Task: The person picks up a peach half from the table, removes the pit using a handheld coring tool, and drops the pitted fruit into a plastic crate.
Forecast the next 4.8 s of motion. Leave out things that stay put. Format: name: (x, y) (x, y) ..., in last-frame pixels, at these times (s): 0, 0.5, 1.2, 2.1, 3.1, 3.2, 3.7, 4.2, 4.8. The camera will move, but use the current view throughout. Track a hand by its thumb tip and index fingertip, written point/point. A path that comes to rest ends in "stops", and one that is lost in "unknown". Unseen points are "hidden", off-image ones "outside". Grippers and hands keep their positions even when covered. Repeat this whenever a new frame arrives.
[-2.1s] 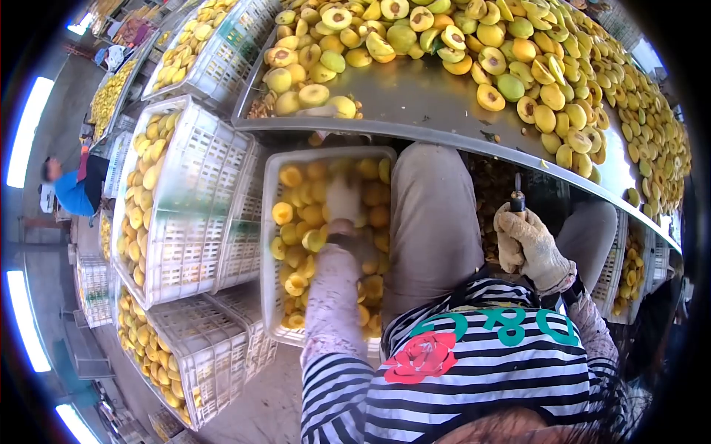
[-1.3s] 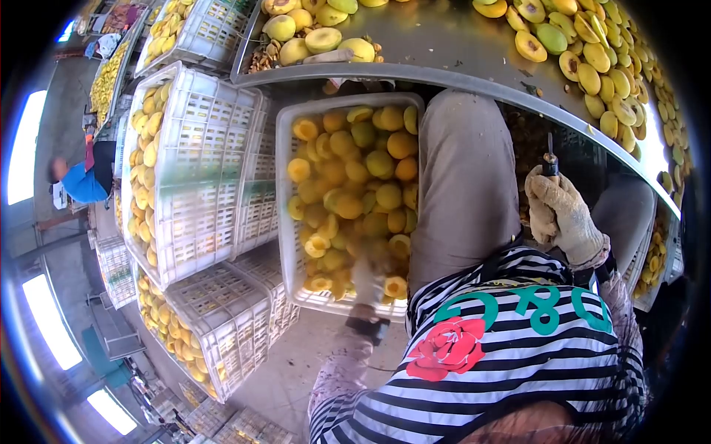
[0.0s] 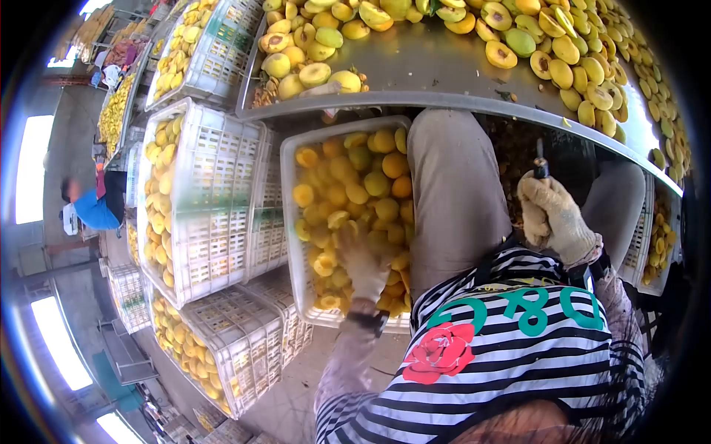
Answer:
metal loop coring tool: (540, 165) (558, 172) (565, 161) (603, 169) (547, 180) (547, 183) (588, 199) (585, 159) (597, 167)
white plastic crate of pitted peaches: (351, 220) (353, 219) (347, 221) (400, 199) stops
yellow peach half: (500, 54) (500, 54) (500, 54) (569, 116) (554, 156) (558, 160) (596, 175) (472, 150) hidden
left hand: (384, 243)/(364, 224) (310, 227)/(298, 218) (300, 230)/(302, 230) (579, 117)/(580, 98) (546, 121)/(560, 129) (552, 125)/(566, 136) (602, 147)/(607, 173) (490, 137)/(480, 128) (548, 65)/(544, 52)
right hand: (526, 184)/(527, 194) (546, 189)/(545, 195) (552, 180)/(562, 195) (607, 186)/(592, 197) (546, 186)/(530, 195) (547, 193)/(532, 199) (594, 198)/(589, 229) (585, 166)/(573, 194) (597, 176)/(588, 200)

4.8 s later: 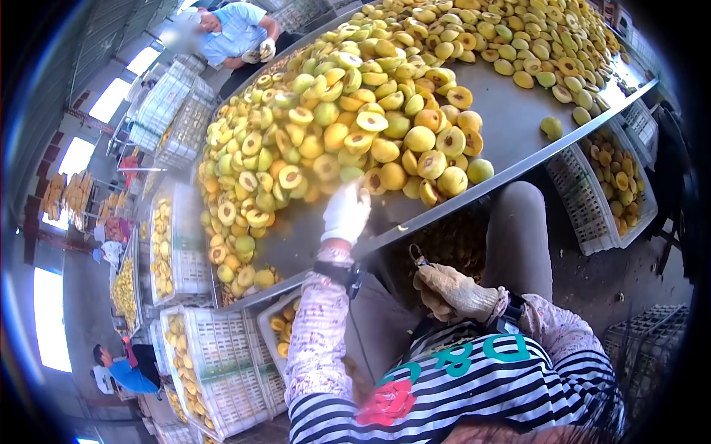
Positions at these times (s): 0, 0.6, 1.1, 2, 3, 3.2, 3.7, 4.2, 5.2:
metal loop coring tool: (420, 260) (449, 232) (398, 271) (396, 285) (405, 292) (408, 296) (391, 296) (400, 303) (405, 263)
yellow peach half: (373, 181) (400, 234) (392, 248) (377, 275) (390, 284) (392, 284) (378, 282) (377, 281) hidden
left hand: (364, 191)/(360, 179) (401, 237)/(394, 218) (382, 282)/(389, 269) (357, 261)/(360, 250) (374, 267)/(380, 254) (374, 267)/(387, 252) (373, 274)/(378, 258) (357, 256)/(360, 244) (340, 224)/(340, 214)
right hand: (420, 269)/(426, 290) (441, 255)/(438, 253) (392, 296)/(398, 287) (389, 295)/(399, 312) (396, 302)/(400, 310) (398, 306)/(409, 318) (386, 310)/(402, 325) (413, 305)/(422, 331) (405, 280)/(410, 286)

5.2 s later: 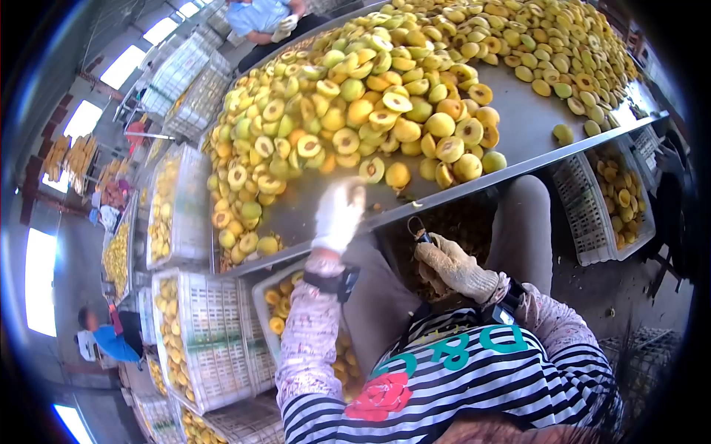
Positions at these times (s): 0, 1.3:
metal loop coring tool: (421, 234) (401, 263)
orange-yellow peach half: (398, 174) (385, 252)
left hand: (359, 191)/(359, 182) (362, 227)/(383, 231)
right hand: (420, 250)/(423, 258) (392, 274)/(403, 274)

